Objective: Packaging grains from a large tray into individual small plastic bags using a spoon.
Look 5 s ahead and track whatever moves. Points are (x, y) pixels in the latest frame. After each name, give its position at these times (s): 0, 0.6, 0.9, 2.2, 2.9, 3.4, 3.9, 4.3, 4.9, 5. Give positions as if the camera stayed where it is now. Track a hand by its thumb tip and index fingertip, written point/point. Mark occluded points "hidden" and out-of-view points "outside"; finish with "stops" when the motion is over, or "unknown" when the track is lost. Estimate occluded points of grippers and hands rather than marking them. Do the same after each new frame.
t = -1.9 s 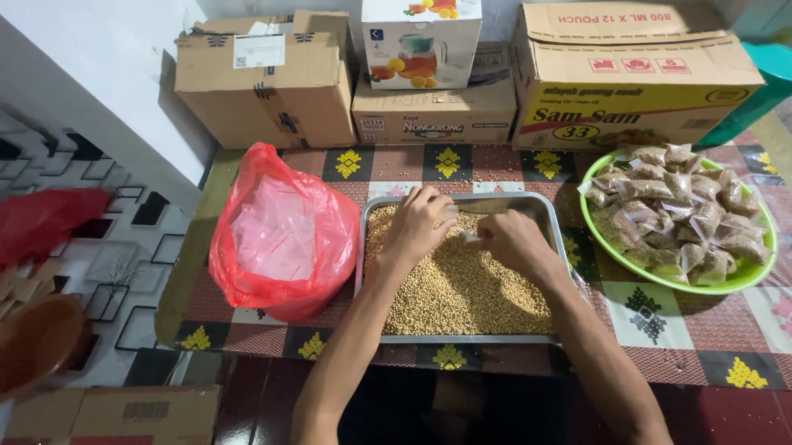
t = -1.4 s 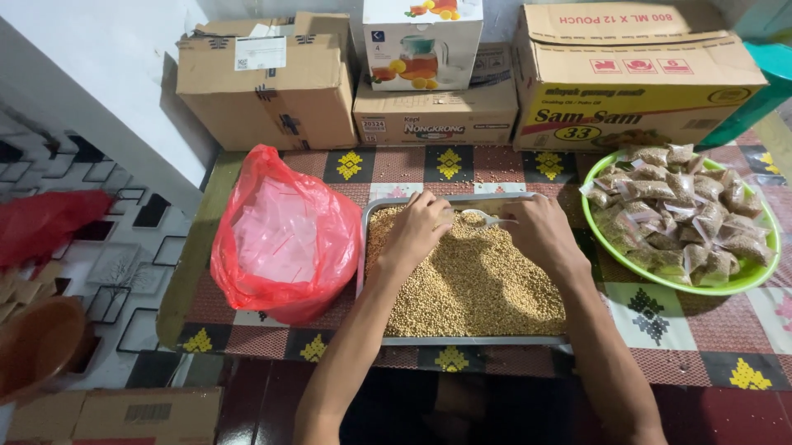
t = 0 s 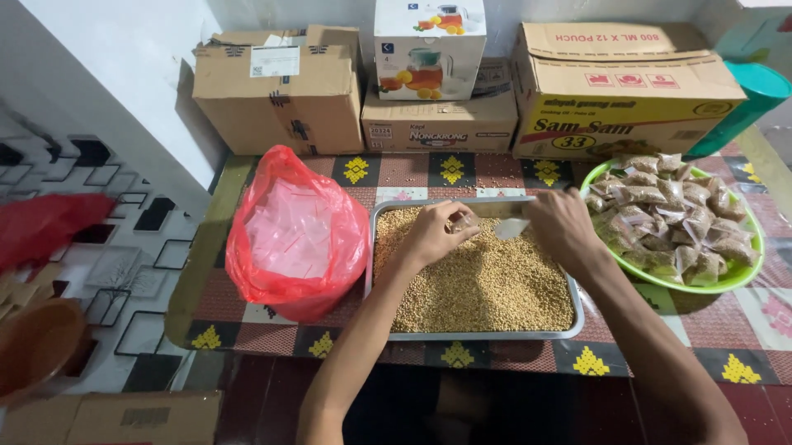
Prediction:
white plastic spoon: (520, 226) (515, 239) (518, 220) (492, 237) (516, 213) (507, 207) (482, 244) (488, 241) stops
left hand: (477, 229)/(470, 221) (478, 235)/(472, 219) (484, 244)/(475, 228) (476, 228)/(465, 215) (473, 235)/(470, 225) (478, 241)/(466, 230) (475, 230)/(470, 217) (477, 237)/(474, 222) stops
right hand: (540, 222)/(532, 226) (532, 244)/(523, 237) (541, 224)/(532, 219) (499, 239)/(498, 238) (528, 220)/(524, 216) (523, 215)/(522, 216) (493, 247)/(486, 241) (476, 229)/(472, 217) stops

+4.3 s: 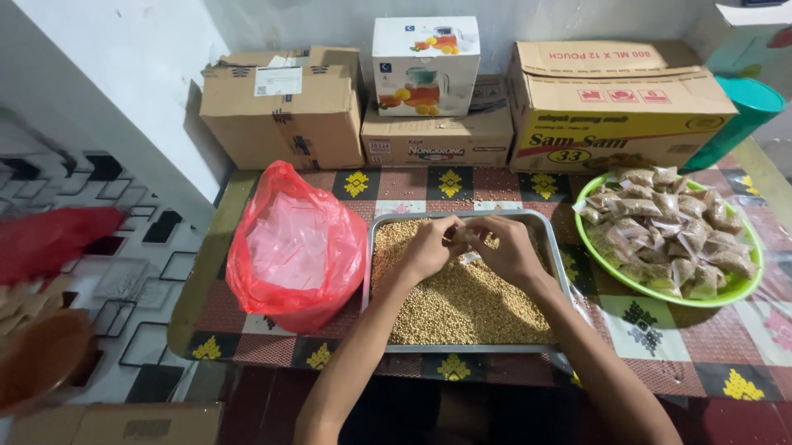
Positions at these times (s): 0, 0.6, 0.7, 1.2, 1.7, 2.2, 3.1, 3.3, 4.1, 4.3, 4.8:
right hand: (468, 242)/(464, 229) (470, 241)/(466, 234) (473, 238)/(468, 233) (467, 254)/(465, 248) (470, 256)/(470, 251) (477, 248)/(476, 241) (478, 243)/(482, 238) (481, 245)/(481, 240) (479, 247)/(478, 245) stops

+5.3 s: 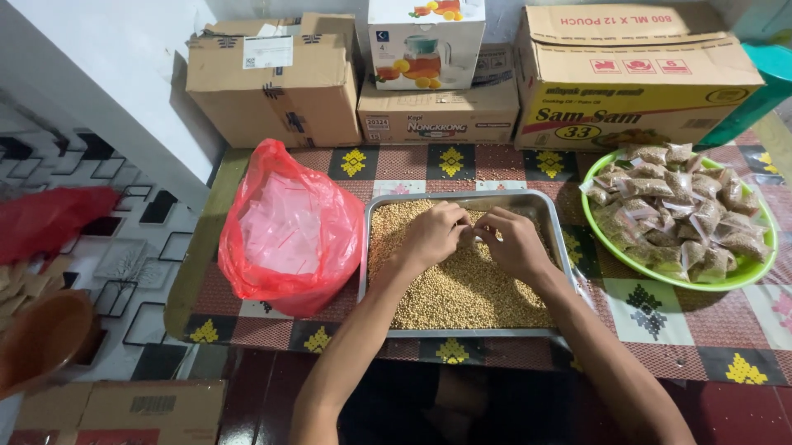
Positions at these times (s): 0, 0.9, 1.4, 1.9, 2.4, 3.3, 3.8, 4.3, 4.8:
small clear plastic bag: (470, 231) (474, 229) (476, 230) (478, 231) (489, 227) (684, 206) hidden hidden hidden
left hand: (464, 231)/(465, 231) (470, 235)/(470, 231) (477, 248)/(477, 230) (480, 249)/(472, 243) (488, 247)/(479, 239) (297, 225)/(297, 221) (304, 250)/(304, 251) (283, 229)/(279, 231) (268, 227)/(267, 227)
right hand: (478, 235)/(475, 232) (480, 228)/(478, 227) (480, 229)/(478, 227) (482, 222)/(484, 221) (490, 217)/(492, 219) (683, 194)/(684, 197) (549, 204)/(550, 207) (509, 225)/(511, 223) (506, 229)/(509, 227)

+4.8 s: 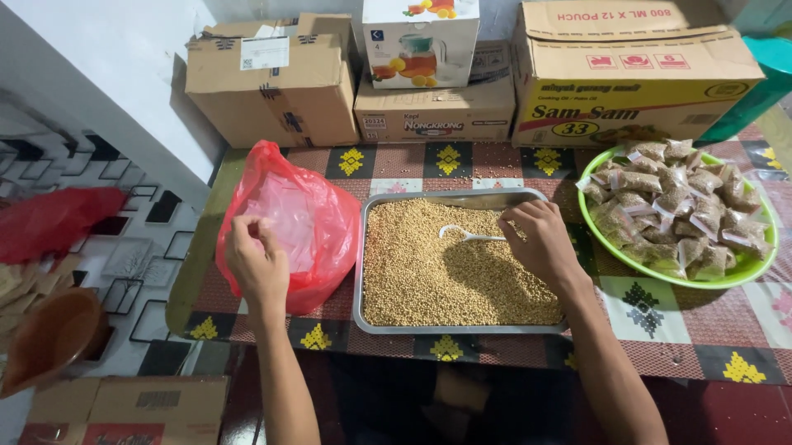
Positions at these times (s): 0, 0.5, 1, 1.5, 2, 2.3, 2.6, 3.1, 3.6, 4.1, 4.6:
small clear plastic bag: (266, 231) (380, 238) (491, 222) (486, 207) (486, 206) (484, 210) stops
left hand: (262, 225)/(261, 224) (372, 225)/(381, 227) (488, 215)/(488, 226) (482, 221)/(473, 203) (460, 210)/(463, 213) (460, 207)/(452, 193) (460, 209)/(458, 208) (455, 209)/(450, 190) (454, 206)/(447, 189) (453, 212)/(451, 198) (440, 206)/(442, 194)
right hand: (499, 226)/(502, 224) (489, 236)/(487, 232) (493, 228)/(494, 231) (496, 225)/(496, 230) (505, 217)/(505, 223) (501, 220)/(501, 225) stops

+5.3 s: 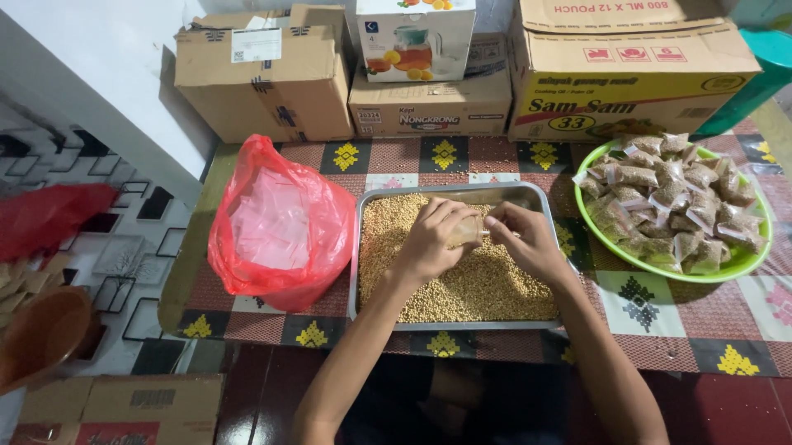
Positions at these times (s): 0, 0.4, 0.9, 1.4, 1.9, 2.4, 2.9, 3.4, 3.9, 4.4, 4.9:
white plastic spoon: (481, 232) (481, 232) (475, 233) (474, 233) (472, 233) (472, 233) (474, 236) (478, 244) (503, 222) (486, 212) (548, 242)
small clear plastic bag: (469, 227) (461, 228) (449, 221) (460, 226) (459, 229) (447, 222) (445, 217) (443, 218) (445, 225) stops
left hand: (477, 246)/(478, 218) (468, 238)/(470, 219) (461, 230)/(459, 208) (467, 233)/(469, 214) (474, 241)/(469, 216) (463, 220)/(461, 217) (466, 224)/(454, 203) (465, 225)/(454, 205) (461, 233)/(452, 211) (462, 240)/(461, 228) (466, 238)/(457, 217)
right hand: (485, 224)/(484, 230) (491, 241)/(493, 234) (489, 241)/(491, 239) (473, 236)/(465, 233) (472, 236)/(468, 234) (483, 246)/(484, 235) (488, 240)/(492, 240) (485, 242)/(482, 245) (528, 218)/(518, 215) (517, 224)/(507, 212) (572, 241)/(573, 241)

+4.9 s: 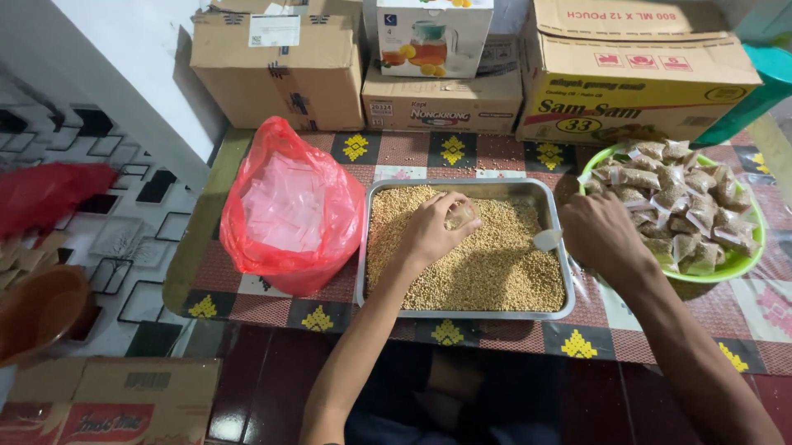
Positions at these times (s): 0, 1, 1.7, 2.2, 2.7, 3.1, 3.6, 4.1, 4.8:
white plastic spoon: (554, 236) (513, 213) (519, 200) (491, 238) (494, 253) (514, 238) (502, 205) (522, 222) (515, 238)
small clear plastic bag: (459, 216) (467, 226) (465, 216) (460, 201) (460, 199) (462, 210) (464, 218) (460, 209) (460, 208)
left hand: (477, 227)/(468, 208) (483, 243)/(476, 221) (488, 220)/(484, 210) (472, 201)/(477, 192) (476, 205)/(472, 189) (485, 216)/(472, 200) (489, 235)/(477, 211) (484, 212)/(473, 199) (481, 215)/(469, 201)
right hand: (577, 237)/(578, 237) (519, 212)/(529, 213) (537, 209)/(532, 207) (497, 239)/(503, 240) (499, 256)/(501, 256) (520, 240)/(512, 237) (521, 208)/(526, 212) (537, 229)/(533, 228) (523, 238)/(522, 239)

